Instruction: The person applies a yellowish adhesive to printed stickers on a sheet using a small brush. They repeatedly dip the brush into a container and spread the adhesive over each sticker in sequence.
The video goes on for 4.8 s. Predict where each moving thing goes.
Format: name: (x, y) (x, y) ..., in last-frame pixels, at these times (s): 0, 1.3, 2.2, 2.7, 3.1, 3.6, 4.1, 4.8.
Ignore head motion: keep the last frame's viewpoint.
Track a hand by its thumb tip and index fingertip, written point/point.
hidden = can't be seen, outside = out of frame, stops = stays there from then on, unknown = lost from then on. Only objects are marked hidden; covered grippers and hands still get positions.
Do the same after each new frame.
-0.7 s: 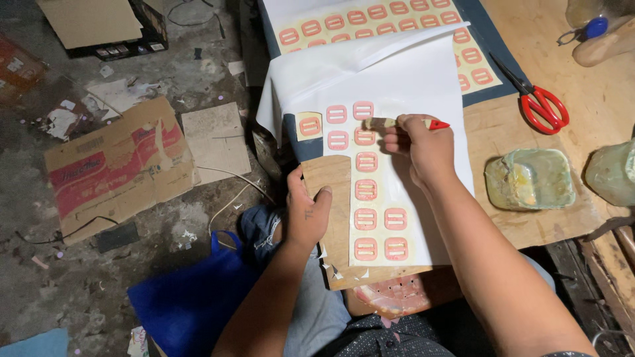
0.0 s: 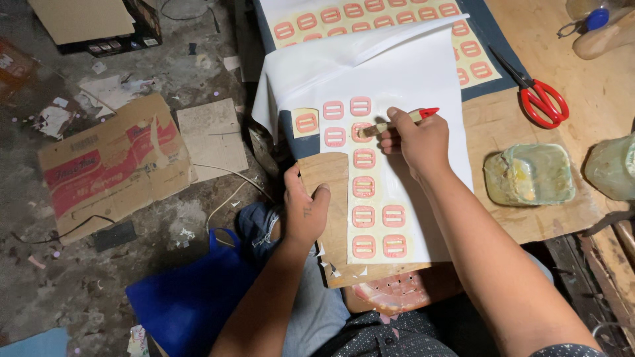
small brush with red-tipped handle: (399, 122) (397, 207) (524, 147) (584, 148) (525, 131) (381, 118) (367, 137) (495, 196)
left hand: (325, 186)/(305, 163) (320, 172)/(298, 149) (313, 164)/(313, 157) (316, 170)/(320, 159) (295, 160)/(320, 150) (308, 163)/(301, 174) (316, 132)/(332, 115) (317, 196)/(317, 179)
right hand: (392, 111)/(389, 123) (391, 209)/(394, 208) (510, 150)/(520, 139) (586, 138)/(575, 142) (526, 122)/(521, 124) (372, 124)/(372, 118) (366, 146)/(362, 138) (480, 199)/(469, 192)

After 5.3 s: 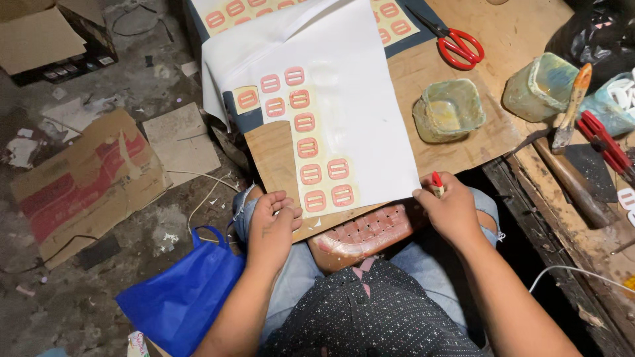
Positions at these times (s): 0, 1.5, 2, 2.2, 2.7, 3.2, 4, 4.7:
small brush with red-tipped handle: (437, 185) (468, 124) (453, 153) (469, 142) (484, 140) (333, 145) (323, 128) (328, 139)
white sheet with a few pink stickers: (320, 104) (359, 169) (359, 169) (359, 169) (351, 157) stops
small square tub of yellowish adhesive: (449, 110) (477, 121) (471, 136) (475, 128) (467, 121) stops
left hand: (290, 205)/(285, 194) (463, 167)/(437, 92) (441, 186)/(425, 113) (446, 180)/(427, 107) (308, 143)/(313, 132) (285, 153)/(288, 138) (291, 156)/(293, 142) (293, 161)/(293, 141)
right hand: (415, 190)/(422, 185) (462, 133)/(465, 119) (447, 161)/(450, 149) (463, 147)/(467, 138) (494, 131)/(485, 134) (330, 153)/(329, 146) (321, 141)/(323, 131) (325, 144)/(323, 141)

